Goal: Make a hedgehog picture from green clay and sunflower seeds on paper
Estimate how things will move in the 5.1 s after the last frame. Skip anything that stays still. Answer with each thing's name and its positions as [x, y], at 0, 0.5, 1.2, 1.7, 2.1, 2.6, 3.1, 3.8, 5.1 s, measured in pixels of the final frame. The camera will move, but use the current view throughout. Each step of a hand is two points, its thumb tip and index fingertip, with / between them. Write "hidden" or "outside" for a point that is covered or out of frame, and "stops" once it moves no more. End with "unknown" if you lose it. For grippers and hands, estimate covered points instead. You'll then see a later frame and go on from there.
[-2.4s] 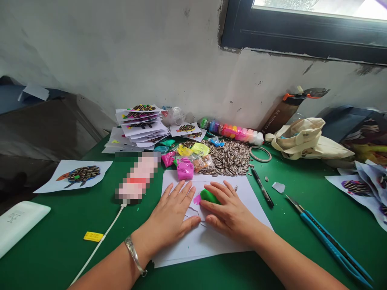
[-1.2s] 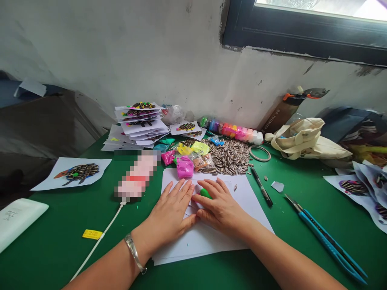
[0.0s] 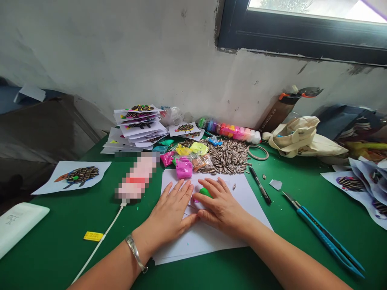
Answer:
right hand: [199, 211]/[193, 196] [201, 206]/[196, 195] [204, 213]/[197, 197] [204, 216]/[199, 203] [205, 219]/[198, 203] [203, 217]/[197, 200] [200, 218]/[195, 198] [203, 216]/[197, 197] [205, 211]/[199, 195]

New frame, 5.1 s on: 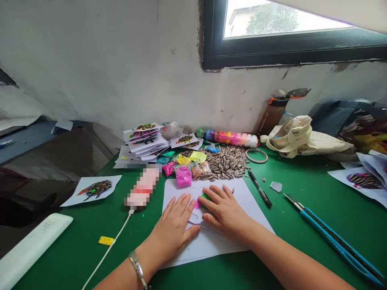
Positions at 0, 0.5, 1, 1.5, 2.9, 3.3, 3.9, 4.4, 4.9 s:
small plastic bag of black clay: hidden hidden hidden hidden hidden hidden [198, 171] [205, 199] [196, 205]
left hand: [198, 228]/[197, 201] [198, 229]/[196, 201] [196, 227]/[196, 202] [195, 227]/[195, 203] [196, 231]/[200, 204] [191, 224]/[196, 201] [183, 204]/[189, 188] [208, 189]/[210, 189] [201, 193]/[204, 194]
right hand: [204, 216]/[198, 201] [204, 215]/[199, 201] [204, 215]/[198, 200] [204, 215]/[198, 200] [205, 212]/[200, 194] [194, 167]/[192, 161] [200, 161]/[195, 155] [214, 173]/[208, 179] [209, 194]/[213, 202]

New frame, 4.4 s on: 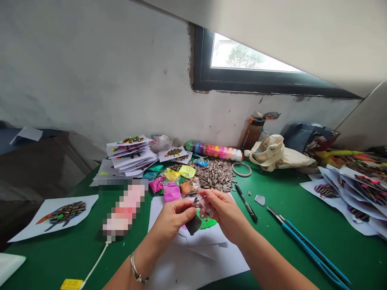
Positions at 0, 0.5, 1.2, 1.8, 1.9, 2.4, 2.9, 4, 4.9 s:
small plastic bag of black clay: [196, 220] [187, 228] [183, 230] [183, 232] [183, 232] [185, 234] [185, 235] [184, 236] [178, 223]
left hand: [200, 209]/[201, 208] [193, 213]/[195, 214] [194, 215]/[193, 216] [195, 214]/[191, 219] [196, 215]/[191, 220] [197, 216]/[194, 221] [200, 217]/[195, 224] [199, 217]/[195, 223] [190, 204]/[189, 211]
right hand: [205, 191]/[199, 197] [201, 214]/[204, 223] [195, 227]/[195, 215] [199, 227]/[190, 214] [201, 225]/[190, 218] [202, 215]/[195, 215] [203, 218]/[195, 218] [200, 217]/[196, 221] [202, 204]/[200, 204]

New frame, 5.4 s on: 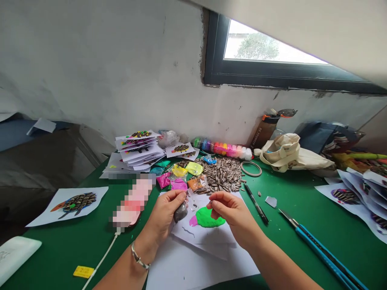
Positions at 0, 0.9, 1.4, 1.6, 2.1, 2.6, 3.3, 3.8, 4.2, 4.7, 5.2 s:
small plastic bag of black clay: [180, 211] [174, 200] [171, 202] [171, 202] [171, 202] [171, 202] [171, 202] [171, 202] [171, 202] hidden hidden
tiny piece of black clay: [210, 199] [207, 202] [201, 208] [202, 212] [202, 209] [202, 211] [203, 215] [203, 216] [202, 215] [203, 205] [206, 211]
left hand: [190, 193]/[188, 197] [187, 194]/[187, 187] [208, 210]/[208, 216] [205, 207]/[206, 215] [206, 211]/[204, 218] [206, 210]/[204, 218] [207, 216]/[204, 222] [207, 216]/[203, 223] [207, 214]/[201, 221] [195, 201]/[193, 198] [191, 197]/[188, 202]
right hand: [211, 201]/[209, 199] [207, 207]/[207, 205] [207, 213]/[199, 213] [207, 212]/[200, 214] [205, 213]/[198, 216] [207, 213]/[199, 218] [207, 215]/[204, 221] [207, 216]/[203, 222] [207, 214]/[205, 220] [207, 208]/[202, 207] [205, 210]/[208, 216]

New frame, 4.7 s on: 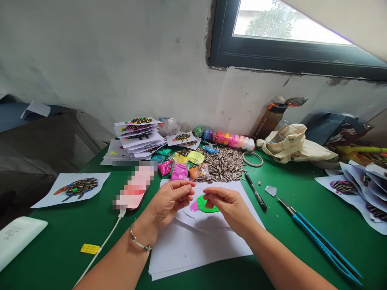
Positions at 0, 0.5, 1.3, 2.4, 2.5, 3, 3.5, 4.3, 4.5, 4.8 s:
tiny piece of black clay: [204, 192] [207, 197] [202, 196] [202, 199] [200, 199] [201, 206] [198, 207] [192, 208] stops
left hand: [196, 188]/[194, 184] [192, 183]/[189, 188] [192, 183]/[189, 185] [190, 181]/[187, 182] stops
right hand: [208, 194]/[203, 194] [206, 196]/[208, 202] [207, 197]/[200, 201] [205, 202]/[203, 210] [205, 202]/[200, 207] [205, 202]/[205, 209] [201, 203]/[200, 209] [196, 206]/[192, 210] [203, 206]/[193, 207] [202, 209]/[193, 210]

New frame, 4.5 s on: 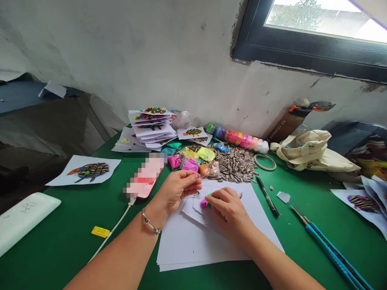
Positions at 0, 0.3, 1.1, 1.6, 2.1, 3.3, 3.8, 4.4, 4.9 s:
left hand: [201, 176]/[199, 177] [201, 176]/[199, 176] [201, 176]/[199, 177] [201, 176]/[199, 177] [216, 189]/[215, 191] [202, 182]/[205, 175] [195, 187]/[200, 176] [211, 192]/[217, 175] [214, 196]/[220, 180]
right hand: [214, 203]/[203, 202] [212, 206]/[203, 206] [214, 204]/[204, 204] [214, 203]/[205, 205] [216, 199]/[210, 194] [224, 191]/[221, 195] [221, 191]/[219, 195] [224, 189]/[221, 192] [224, 190]/[224, 195]

